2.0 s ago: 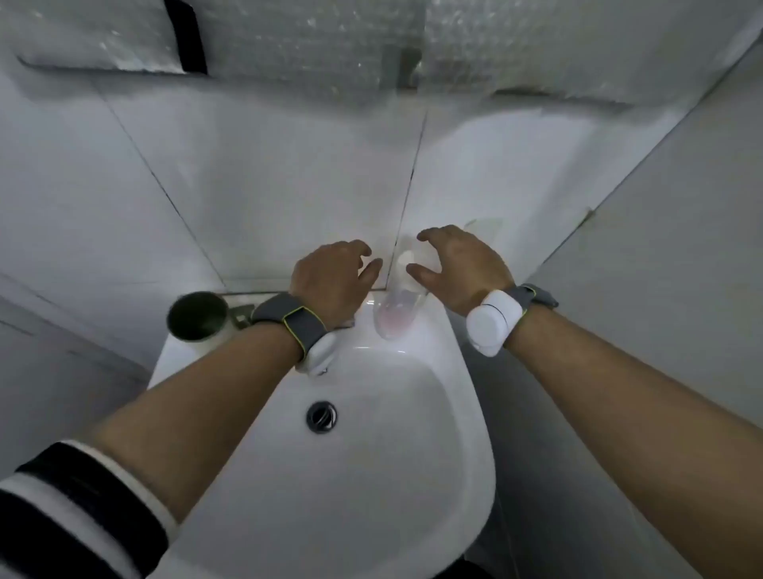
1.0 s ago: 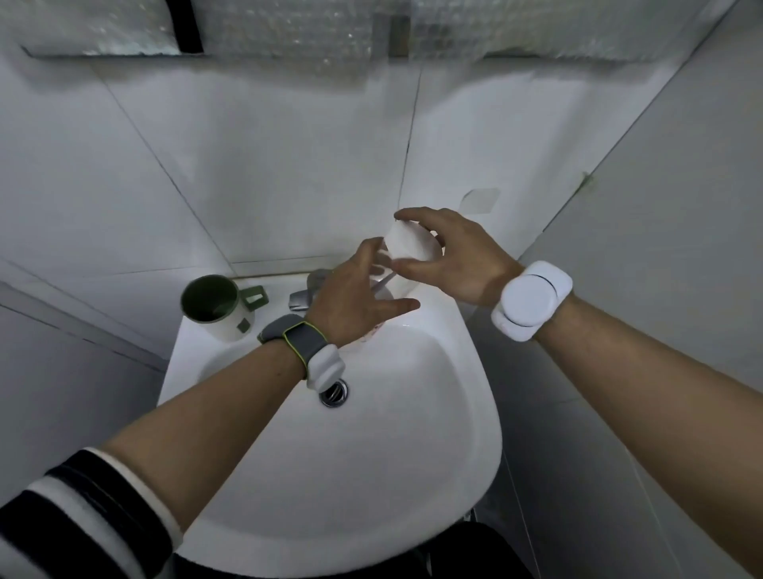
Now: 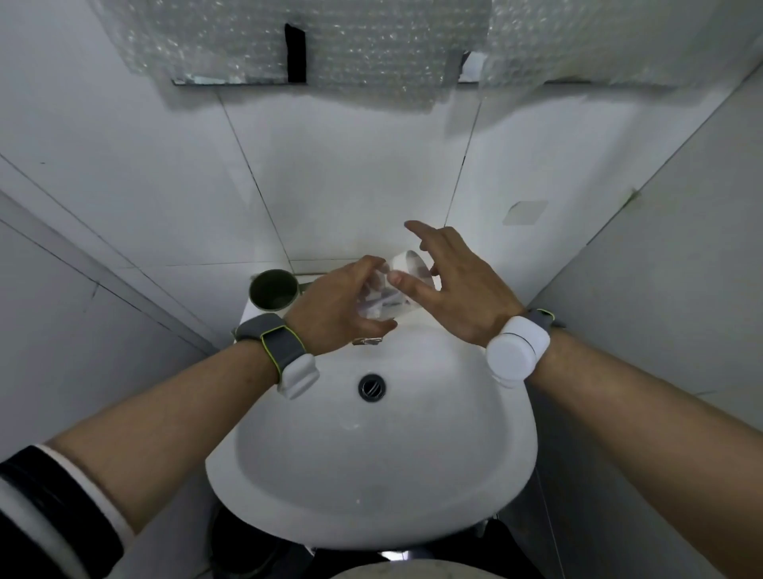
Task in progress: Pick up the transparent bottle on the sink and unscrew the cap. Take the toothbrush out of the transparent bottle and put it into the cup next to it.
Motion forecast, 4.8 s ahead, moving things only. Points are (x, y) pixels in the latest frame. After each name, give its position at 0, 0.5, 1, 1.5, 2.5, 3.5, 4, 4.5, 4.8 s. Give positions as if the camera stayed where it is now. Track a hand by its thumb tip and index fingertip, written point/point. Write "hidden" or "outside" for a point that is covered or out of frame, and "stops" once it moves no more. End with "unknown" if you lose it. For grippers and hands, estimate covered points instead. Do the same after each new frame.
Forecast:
transparent bottle with pink label: (374, 298) (372, 305) (377, 309) (391, 326) (396, 334) (360, 328) (324, 323) (303, 327) (303, 324)
white round bottle cap: (412, 267) (409, 278) (428, 275) (456, 284) (450, 307) stops
light purple toothbrush: hidden (380, 307) (382, 317) (391, 333) (397, 341) (362, 334) (352, 321) (315, 327) (311, 327)
left hand: (399, 322)/(390, 268) (396, 327)/(384, 274) (398, 335)/(383, 279) (409, 351)/(391, 302) (414, 354)/(392, 314) (380, 347)/(363, 298) (340, 347)/(319, 302) (327, 346)/(304, 296) (325, 341)/(306, 289)
right hand: (395, 269)/(406, 224) (395, 298)/(397, 230) (421, 305)/(407, 252) (439, 296)/(462, 277) (446, 323)/(461, 304) (390, 315)/(391, 313) (382, 272)/(379, 269) (335, 306)/(332, 299) (315, 331)/(324, 313)

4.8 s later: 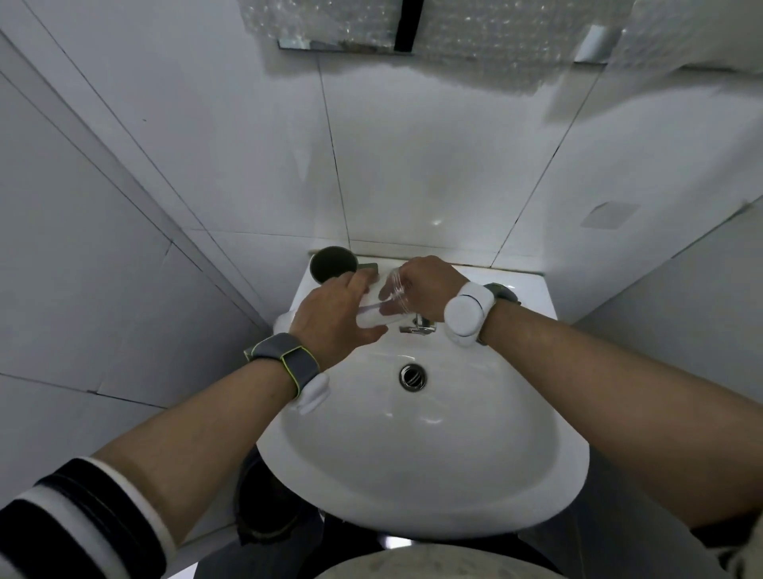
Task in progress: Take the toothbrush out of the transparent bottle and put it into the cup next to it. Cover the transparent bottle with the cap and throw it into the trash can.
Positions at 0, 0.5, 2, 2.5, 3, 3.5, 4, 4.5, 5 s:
transparent bottle with pink label: (368, 303) (343, 299) (353, 297) (474, 317) (442, 338) (408, 348) (366, 359) (338, 381) (347, 373)
white round bottle cap: (510, 307) (510, 307) (510, 307) (510, 307) (510, 309) (446, 312) (390, 351) (368, 360) (370, 363)
light purple toothbrush: (372, 307) (386, 275) (341, 252) stops
left hand: (386, 323)/(373, 269) (354, 324)/(334, 278) (366, 319)/(348, 275) (489, 344)/(470, 297) (459, 360)/(438, 316) (425, 372)/(407, 329) (388, 383)/(375, 333) (372, 388)/(365, 353) (370, 387)/(361, 341)
right hand: (378, 311)/(386, 295) (413, 257)/(409, 253) (389, 264)/(392, 254) (499, 320)/(498, 283) (498, 322)/(500, 296) (442, 308)/(462, 311) (406, 356)/(380, 310) (390, 363)/(360, 320) (372, 336)/(371, 290)

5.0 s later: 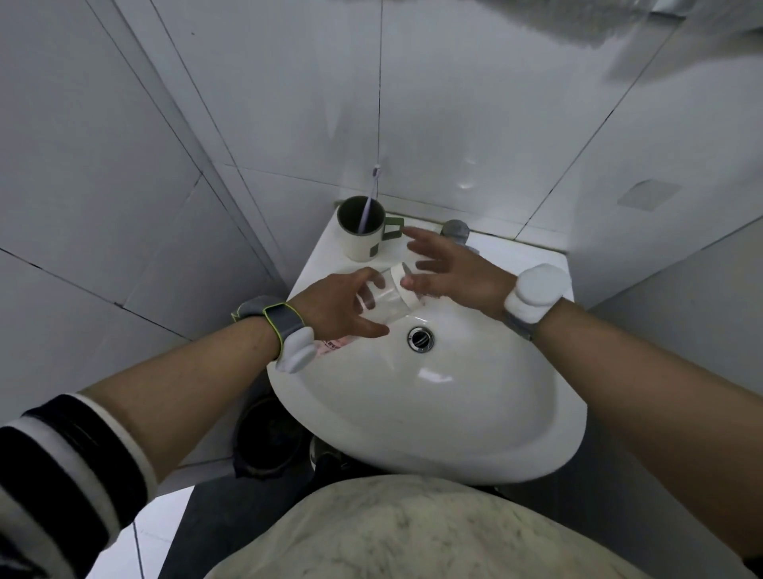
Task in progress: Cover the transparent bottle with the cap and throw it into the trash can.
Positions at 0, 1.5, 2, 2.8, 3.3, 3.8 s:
transparent bottle with pink label: (367, 313) (174, 420) (175, 460) (240, 461) hidden hidden
white round bottle cap: (405, 285) (177, 389) (163, 440) (252, 455) (273, 450) (277, 444)
left hand: (389, 328)/(384, 285) (201, 421)/(170, 389) (163, 460)/(158, 457) (245, 475)/(248, 462) (267, 463)/(268, 458) (269, 456)/(270, 449)
right hand: (399, 275)/(401, 234) (158, 389)/(186, 387) (168, 441)/(175, 429) (254, 460)/(255, 446) (271, 459)/(275, 443) (275, 449)/(281, 437)

